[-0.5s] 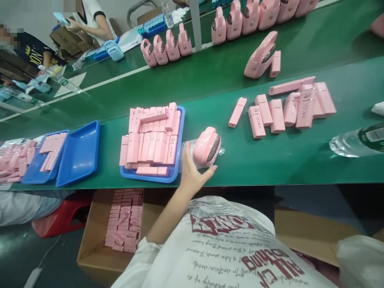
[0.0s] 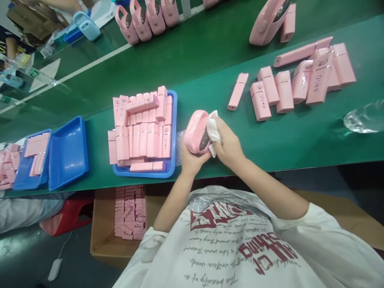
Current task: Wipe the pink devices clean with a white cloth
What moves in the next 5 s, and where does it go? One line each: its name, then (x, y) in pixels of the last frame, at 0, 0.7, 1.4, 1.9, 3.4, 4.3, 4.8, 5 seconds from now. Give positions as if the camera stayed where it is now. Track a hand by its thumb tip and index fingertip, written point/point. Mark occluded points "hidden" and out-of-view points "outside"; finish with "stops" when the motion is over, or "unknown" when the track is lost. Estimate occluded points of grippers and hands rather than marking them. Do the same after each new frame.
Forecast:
pink speaker with handle: (197, 133) (195, 131) (203, 139) (204, 139) (222, 118) (213, 113) (219, 116) (219, 117)
white cloth: (213, 132) (207, 134) (228, 121) (227, 122) (215, 134) (227, 107) (248, 93) (250, 100)
left hand: (212, 150)/(190, 132) (211, 149)/(190, 133) (208, 161)/(195, 131) (202, 158)/(195, 135) (228, 137)/(209, 121) (195, 112)/(213, 108) (190, 116)/(220, 112) (190, 117)/(220, 109)
right hand: (212, 139)/(207, 122) (207, 146)/(197, 127) (221, 117)/(210, 122) (222, 119)/(209, 120) (222, 145)/(210, 140) (225, 119)/(220, 97) (236, 116)/(225, 108) (239, 114)/(228, 110)

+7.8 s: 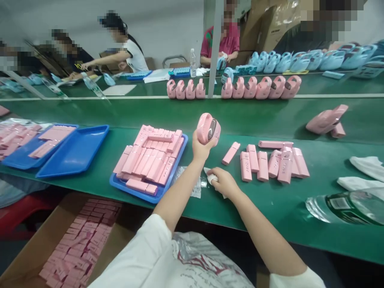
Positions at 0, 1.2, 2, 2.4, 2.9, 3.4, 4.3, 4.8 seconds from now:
pink speaker with handle: (208, 130) (205, 113) stops
white cloth: (212, 178) (212, 169) (217, 172) (217, 168) (239, 144) (237, 147) (228, 149) (223, 159)
pink toy microphone: (231, 154) (229, 134) (247, 121) stops
pink toy microphone: (160, 137) (160, 137) (163, 137) (179, 132) (218, 158) (221, 161) (221, 162) (234, 169)
left hand: (215, 139)/(201, 129) (229, 139)/(226, 135) (169, 141)/(169, 136) (180, 142)/(176, 138) (206, 143)/(228, 156) (204, 146)/(228, 159) (228, 167)/(226, 152) unknown
right hand: (214, 179)/(208, 173) (213, 171)/(205, 165) (214, 166)/(209, 163) (218, 159)/(214, 156) (238, 144)/(235, 139) (238, 151)/(233, 140) (226, 158)/(221, 145) (225, 164)/(218, 154)

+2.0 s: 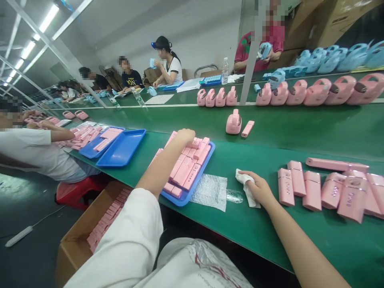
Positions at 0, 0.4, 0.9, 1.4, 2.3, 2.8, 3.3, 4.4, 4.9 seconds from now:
white cloth: (247, 186) (247, 181) (280, 158) (277, 162) (264, 162) (257, 173) (297, 170) (268, 170) (297, 166)
pink toy microphone: (192, 142) (210, 139) (250, 170) (254, 175) (254, 175) (270, 187) (287, 199) hidden (288, 190)
pink toy microphone: hidden hidden hidden hidden hidden hidden hidden (207, 167) (222, 165)
left hand: (197, 146)/(197, 141) (209, 149)/(206, 145) (237, 153)/(263, 170) (234, 156)/(263, 174) (263, 183)/(260, 165) unknown
right hand: (244, 178)/(238, 174) (249, 172)/(245, 167) (278, 158)/(273, 152) (277, 167)/(272, 154) (261, 173)/(255, 157) (259, 179)/(250, 166) (306, 173)/(301, 160) (280, 171)/(273, 162) (313, 167)/(305, 157)

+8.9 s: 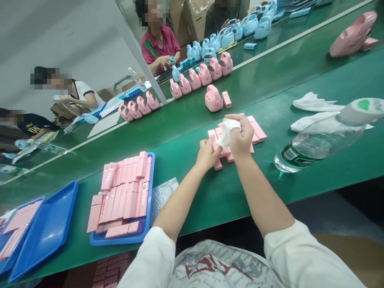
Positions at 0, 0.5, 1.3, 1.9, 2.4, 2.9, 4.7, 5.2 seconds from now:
white cloth: (227, 131) (243, 130) hidden hidden hidden hidden (178, 158) (174, 167)
pink toy microphone: hidden hidden hidden hidden hidden (118, 190) hidden (184, 181)
right hand: (230, 127)/(224, 120) (239, 134)/(243, 130) (216, 120)/(225, 121) (218, 123)/(224, 119) (240, 118)/(248, 114) unknown

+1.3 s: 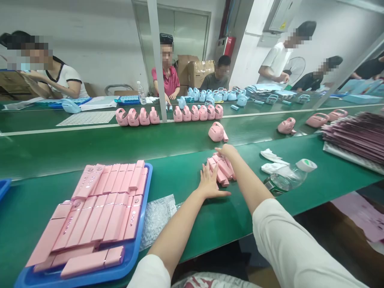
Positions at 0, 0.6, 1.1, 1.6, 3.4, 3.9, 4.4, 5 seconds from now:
white cloth: hidden hidden hidden hidden (192, 173) (191, 180) (199, 176) (206, 174)
pink toy microphone: hidden hidden hidden (121, 196) hidden (193, 196) (188, 180) (188, 184)
left hand: (230, 195)/(216, 165) (225, 187)/(216, 164) (226, 185)/(214, 165) (135, 195)/(124, 183) unknown
right hand: (215, 149)/(221, 152) (215, 152)/(219, 150) (235, 153)/(240, 151) unknown

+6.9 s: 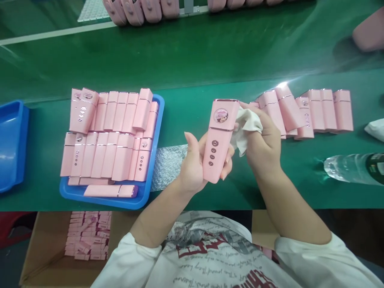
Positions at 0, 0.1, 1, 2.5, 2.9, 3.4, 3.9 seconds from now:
white cloth: (246, 128) (246, 133) (245, 146) (243, 146) (243, 146) (253, 137) (219, 140)
pink toy microphone: (220, 141) (222, 141) (219, 137) (221, 133) (221, 132) (220, 133) hidden
left hand: (182, 124)/(241, 127) (184, 123)/(242, 128) (211, 135)/(224, 129) (232, 149)/(216, 123) (230, 146)/(217, 123) (212, 122)/(233, 128) unknown
right hand: (243, 124)/(237, 108) (242, 127)/(233, 112) (235, 134)/(235, 140) (235, 133)/(230, 134) (240, 132)/(237, 133) (285, 101)/(256, 116) (216, 164)/(205, 148)

